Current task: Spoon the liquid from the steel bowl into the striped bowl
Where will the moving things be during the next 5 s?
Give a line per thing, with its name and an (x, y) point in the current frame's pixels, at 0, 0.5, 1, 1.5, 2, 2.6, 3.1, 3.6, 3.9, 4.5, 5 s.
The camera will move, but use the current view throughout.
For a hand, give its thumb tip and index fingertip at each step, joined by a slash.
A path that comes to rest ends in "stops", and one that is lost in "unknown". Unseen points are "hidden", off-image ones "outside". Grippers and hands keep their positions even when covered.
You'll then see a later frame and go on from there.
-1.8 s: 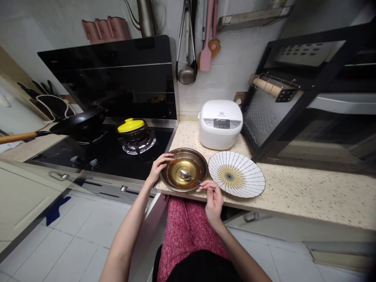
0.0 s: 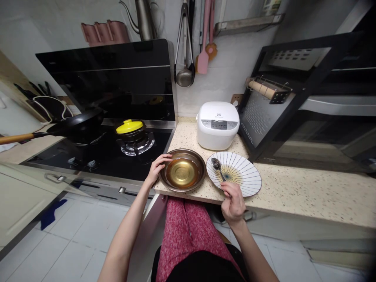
metal spoon: (222, 174) (223, 175) (200, 179) (194, 181) (193, 180) (199, 177) (221, 172) (222, 173) (222, 173) (212, 177) (196, 180)
right hand: (226, 191)/(219, 188) (232, 191)/(225, 189) (215, 191)/(208, 192) (203, 188)/(197, 189) (205, 186)/(199, 189) (217, 187)/(211, 189) (236, 187)/(229, 187) (229, 190)/(222, 187) (230, 190)/(223, 186) (228, 191)/(222, 191) (206, 188)/(200, 189)

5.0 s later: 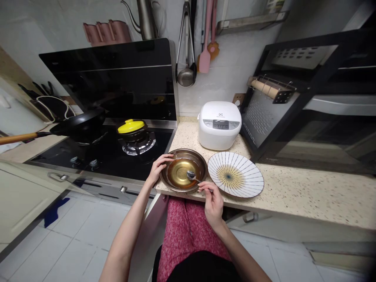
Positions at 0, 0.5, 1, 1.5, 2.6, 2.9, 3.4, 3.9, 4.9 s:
metal spoon: (197, 180) (195, 180) (195, 179) (201, 176) (225, 175) (225, 174) (225, 174) (200, 179) (195, 179)
right hand: (208, 188)/(201, 189) (205, 186)/(200, 188) (210, 186)/(204, 189) (217, 187)/(211, 189) (233, 189)/(226, 188) (230, 189)/(223, 188) (232, 189)/(225, 188) (211, 188)/(205, 189) (211, 187)/(205, 189)

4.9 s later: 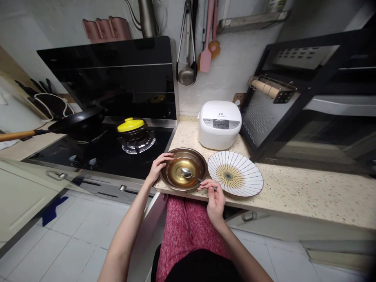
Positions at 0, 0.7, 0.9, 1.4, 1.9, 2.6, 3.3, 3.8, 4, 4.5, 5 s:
metal spoon: (195, 178) (218, 172) (225, 174) (224, 173) (208, 176) (197, 179) (195, 178) (199, 176) (203, 175) (223, 172) (224, 174)
right hand: (211, 186)/(205, 188) (235, 184)/(229, 184) (237, 185)/(230, 185) (230, 190)/(223, 187) (222, 189)/(215, 190) (208, 184)/(202, 186) (208, 184)/(203, 186) (215, 185)/(209, 187) (221, 185)/(214, 187) (237, 186)/(230, 186) (231, 189)/(224, 188)

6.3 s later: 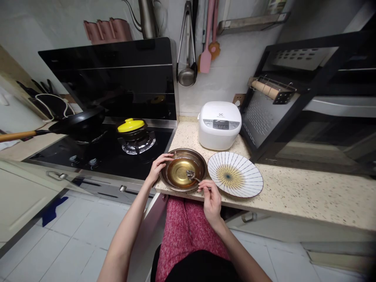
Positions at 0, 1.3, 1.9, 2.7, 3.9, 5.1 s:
metal spoon: (197, 179) (211, 174) (224, 174) (221, 175) (196, 179) (215, 174)
right hand: (206, 186)/(200, 189) (229, 186)/(223, 187) (235, 188)/(227, 187) (235, 191)/(228, 189) (207, 182)/(202, 184) (233, 185)/(227, 185)

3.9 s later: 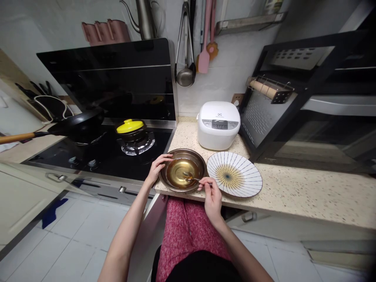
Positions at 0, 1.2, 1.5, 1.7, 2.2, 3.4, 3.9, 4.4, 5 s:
metal spoon: (195, 179) (214, 174) (224, 175) (222, 176) (225, 183) (198, 187) (193, 185) (191, 182) (197, 177)
left hand: (165, 165)/(173, 162) (165, 165)/(173, 162) (165, 164)/(173, 162) (165, 164)/(173, 162) (164, 166)/(172, 162) (164, 172)/(170, 167) stops
right hand: (206, 182)/(201, 184) (232, 185)/(226, 185) (234, 189)/(227, 188) (227, 194)/(219, 191) (230, 197)/(220, 194) (206, 190)/(200, 191) (201, 187)/(195, 188) (205, 188)/(199, 191) (213, 186)/(207, 187)

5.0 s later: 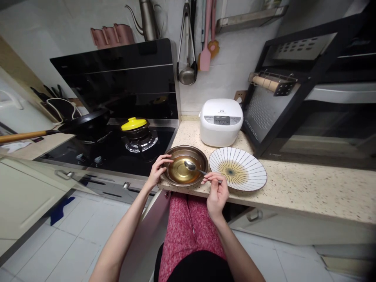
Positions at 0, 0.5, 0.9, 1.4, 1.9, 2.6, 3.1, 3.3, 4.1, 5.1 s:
metal spoon: (199, 170) (225, 169) (230, 171) (231, 171) (230, 170) (198, 175) (197, 175) (197, 174) (197, 175) (226, 171)
right hand: (215, 178)/(209, 180) (243, 180)/(236, 181) (241, 182)/(233, 180) (239, 185)/(233, 181) (243, 188)/(236, 185) (208, 180)/(202, 181) (206, 178)/(200, 180) (208, 179)/(202, 182) (209, 181)/(203, 184) (245, 184)/(237, 183)

